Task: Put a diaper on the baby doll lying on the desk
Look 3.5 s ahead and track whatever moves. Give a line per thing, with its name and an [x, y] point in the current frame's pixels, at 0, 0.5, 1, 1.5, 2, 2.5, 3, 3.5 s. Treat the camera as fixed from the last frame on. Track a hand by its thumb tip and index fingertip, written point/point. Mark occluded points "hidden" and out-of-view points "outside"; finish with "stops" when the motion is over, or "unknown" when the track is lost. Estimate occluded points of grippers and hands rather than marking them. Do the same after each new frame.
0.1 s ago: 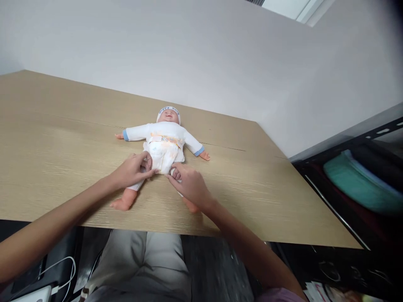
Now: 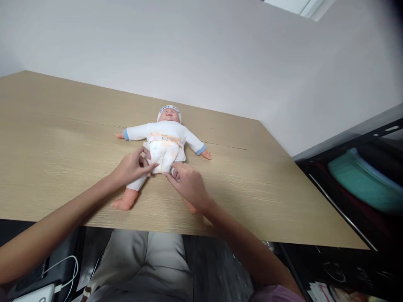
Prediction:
left hand: [159, 166]/[150, 161] [160, 170]/[153, 172] [159, 169]/[151, 169] [156, 164]/[144, 154] [156, 163]/[155, 165] [154, 156]/[150, 164] [138, 154]/[145, 156] [145, 137]/[141, 128]
right hand: [167, 173]/[172, 176] [167, 176]/[167, 176] [165, 177]/[169, 172] [171, 168]/[182, 164] [170, 168]/[173, 171] [173, 166]/[178, 168] [186, 174]/[189, 166] [188, 144]/[191, 136]

